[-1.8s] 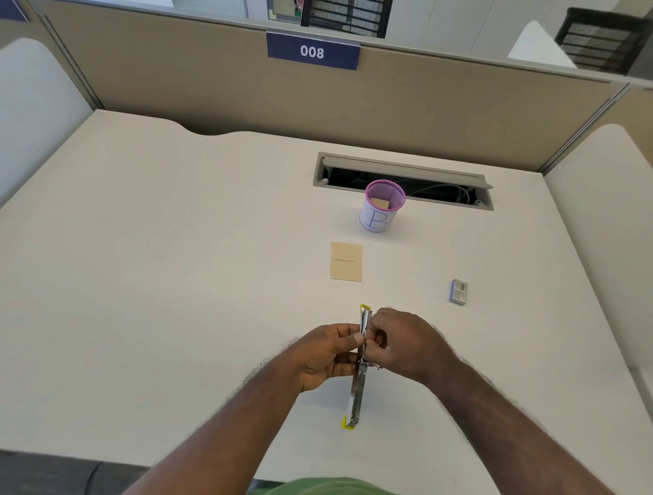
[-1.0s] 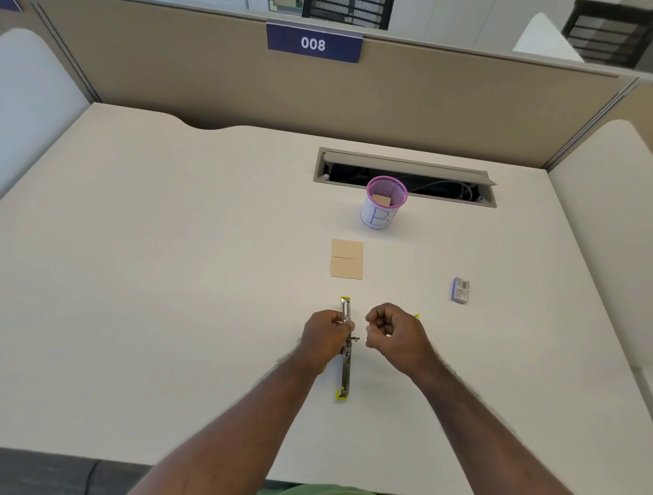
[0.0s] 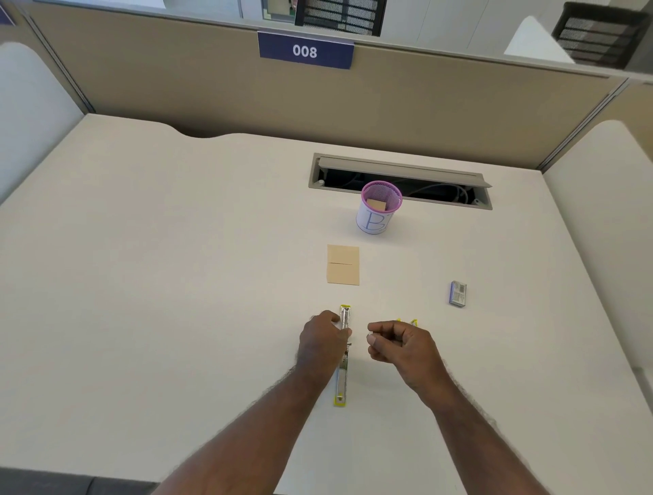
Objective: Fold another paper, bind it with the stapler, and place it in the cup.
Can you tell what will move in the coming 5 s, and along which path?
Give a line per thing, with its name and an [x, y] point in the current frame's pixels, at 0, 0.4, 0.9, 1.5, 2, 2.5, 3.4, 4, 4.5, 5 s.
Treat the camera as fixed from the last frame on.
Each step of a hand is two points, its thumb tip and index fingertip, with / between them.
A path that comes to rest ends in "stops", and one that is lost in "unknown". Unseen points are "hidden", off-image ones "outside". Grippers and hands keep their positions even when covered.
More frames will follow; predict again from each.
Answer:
metal stapler with yellow tips: [343, 356] [349, 371] stops
small blue and grey staple box: [458, 294] [458, 294] [458, 294] [458, 294] [458, 294] [458, 294] [442, 282] [448, 281] [450, 266] [456, 264]
left hand: [346, 328]/[338, 319] [319, 301]/[315, 280] [315, 298]/[306, 277] [314, 299]/[306, 277] [314, 297]/[306, 276] [312, 293]/[304, 269] [429, 282]/[427, 265] [444, 274]/[445, 264] [450, 253]/[443, 249] [453, 253]/[450, 247]
right hand: [370, 339]/[369, 330] [389, 298]/[389, 291] [392, 208]/[392, 205] [386, 192]/[392, 186] [407, 195]/[406, 195] [484, 309]/[469, 278] [441, 299]/[451, 256] [458, 296]/[461, 261] [472, 291]/[470, 283] [481, 282]/[476, 280]

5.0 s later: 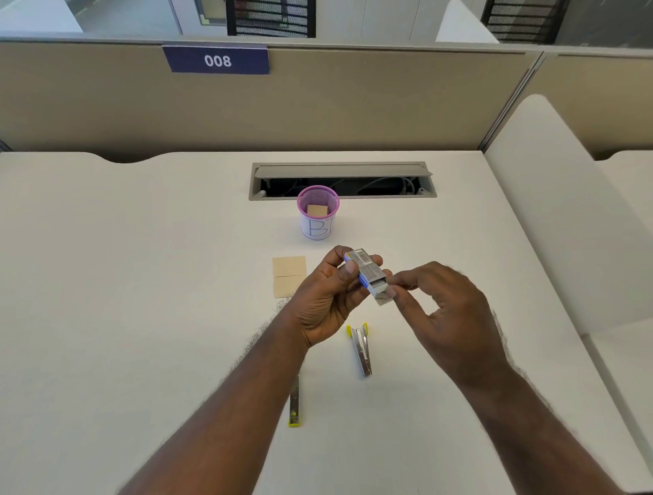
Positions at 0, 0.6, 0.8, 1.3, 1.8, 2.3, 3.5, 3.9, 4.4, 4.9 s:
small blue and grey staple box: [369, 274] [371, 286] [369, 285] [371, 293] [369, 292] [368, 291] [365, 284] [364, 279] [364, 274] [373, 279]
left hand: [363, 263]/[363, 255] [363, 273]/[363, 268] [361, 273]/[362, 268] [363, 280]/[363, 276] [367, 280]/[363, 274] [365, 278]/[365, 272] [358, 271]/[360, 265] [353, 267]/[355, 260] [356, 264]/[364, 248] [369, 272]/[378, 257]
right hand: [392, 290]/[387, 289] [384, 297]/[388, 295] [381, 299]/[383, 296] [378, 311]/[389, 307] [380, 313]/[388, 308] [382, 317]/[396, 313] [416, 292]/[409, 284] [428, 297]/[419, 291] [388, 299]/[386, 291] [388, 291]/[386, 275]

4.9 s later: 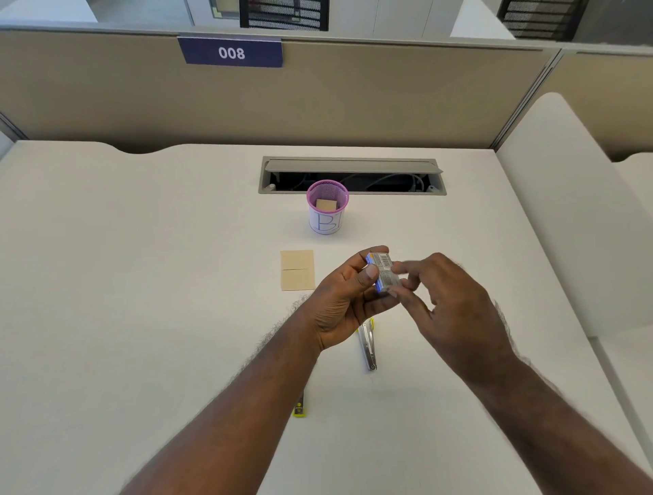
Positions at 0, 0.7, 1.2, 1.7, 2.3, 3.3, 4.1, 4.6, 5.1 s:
metal stapler with yellow tips: [300, 404] [300, 404] [300, 404] [300, 404] [300, 404] [230, 402] [161, 420] [153, 417] [117, 446]
small blue and grey staple box: [383, 272] [396, 300] [415, 277] stops
strip of staples: hidden hidden hidden hidden hidden [306, 355] [301, 309] [300, 310] hidden
left hand: [379, 265]/[388, 251] [386, 291]/[388, 275] [335, 280]/[331, 266] [297, 293]/[296, 278] [288, 354]/[295, 349] [294, 344]/[301, 343] [295, 327]/[311, 315] [297, 322]/[314, 314] [300, 321]/[318, 313]
right hand: [397, 285]/[396, 269] [402, 315]/[407, 289] [418, 288]/[423, 269] [425, 283]/[426, 265] [325, 351]/[321, 347] [305, 343]/[311, 338] [309, 312]/[301, 306] [308, 306]/[299, 305] [305, 319]/[303, 313]

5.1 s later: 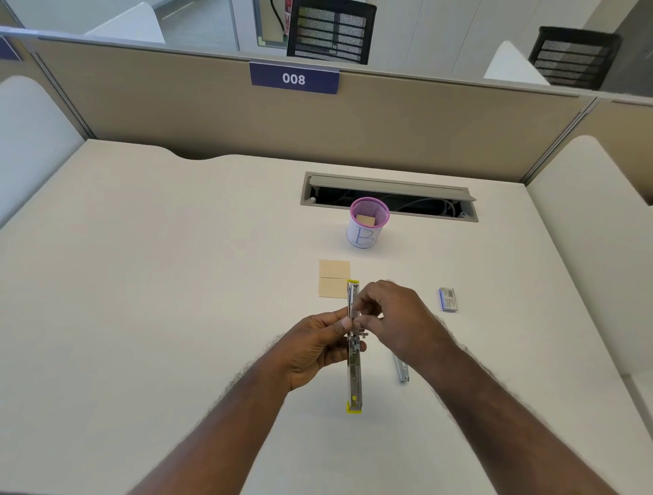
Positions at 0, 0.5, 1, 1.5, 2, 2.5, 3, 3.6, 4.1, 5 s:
metal stapler with yellow tips: [354, 346] [358, 349] [358, 355] [350, 352] [351, 350] [349, 340] [348, 321] [339, 321] [343, 332] [343, 324]
left hand: [352, 322]/[365, 317] [355, 326]/[370, 319] [354, 332]/[369, 325] [348, 326]/[360, 317] [349, 324]/[362, 319] [347, 313]/[358, 308] [336, 304]/[343, 304] [334, 313]/[343, 312] [346, 334]/[357, 334] [338, 314]/[344, 312]
right hand: [356, 320]/[357, 313] [358, 322]/[361, 308] [356, 313]/[358, 311] [362, 336]/[365, 332] [361, 323]/[359, 324] [360, 316]/[358, 298] [368, 347]/[366, 333] [361, 319]/[360, 304] [352, 322]/[341, 320] [357, 321]/[347, 310]

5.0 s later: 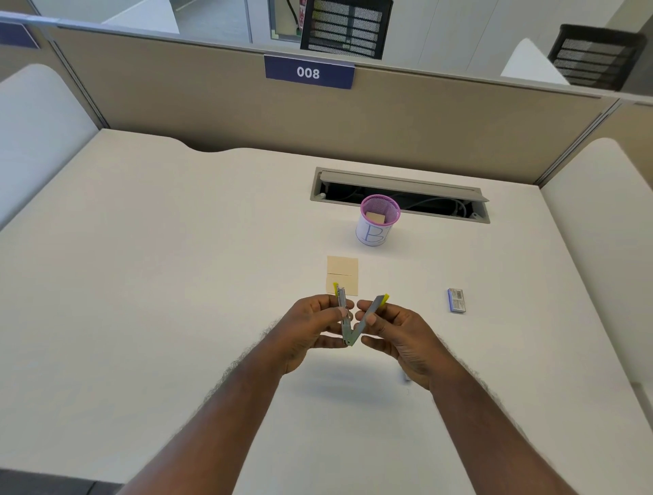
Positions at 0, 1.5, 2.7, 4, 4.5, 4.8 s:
metal stapler with yellow tips: [354, 320] [368, 318] [348, 332] [345, 350] stops
tan paper sheet: [343, 275] [343, 275] [343, 275] [346, 278] [347, 272] [351, 264]
left hand: [346, 311]/[353, 309] [366, 329]/[366, 314] [320, 323]/[330, 318] [347, 294]/[344, 271] [333, 281]/[339, 277] [333, 269]/[339, 278]
right hand: [366, 318]/[355, 307] [364, 325]/[366, 321] [343, 337]/[350, 343] [348, 343]/[353, 336] [357, 342]/[356, 337] [370, 321]/[371, 314]

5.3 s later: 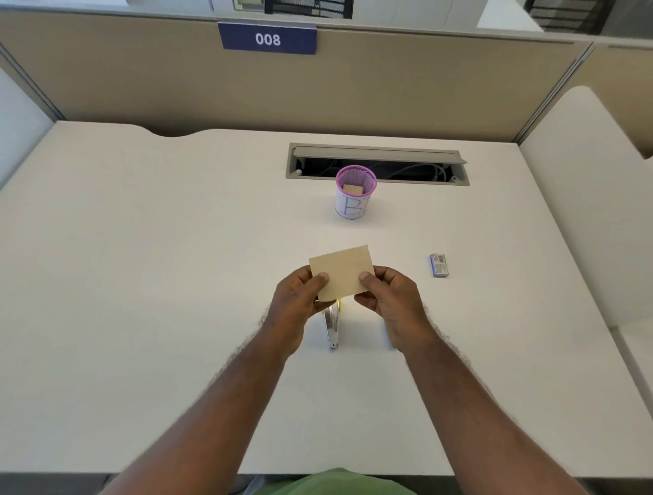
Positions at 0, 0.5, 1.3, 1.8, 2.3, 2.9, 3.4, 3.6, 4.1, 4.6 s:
tan paper sheet: [342, 272] [343, 267] [343, 266] [345, 276] [341, 286] [343, 272] [343, 276] [345, 277] [344, 280] [341, 295]
left hand: [323, 276]/[331, 267] [324, 274]/[326, 268] [326, 274]/[328, 253] [326, 267]/[334, 261] [327, 267]/[337, 261] [331, 270]/[333, 266] [328, 272]/[333, 270] [330, 273]/[334, 271] [330, 273]/[333, 269] [336, 267]/[341, 277]
right hand: [363, 275]/[360, 273] [355, 272]/[359, 255] [353, 278]/[356, 251] [357, 273]/[355, 265] [346, 281]/[344, 279] [351, 269]/[348, 268] [354, 268]/[352, 272] [354, 271]/[353, 273] [351, 274]/[351, 279] [344, 284]/[345, 285]

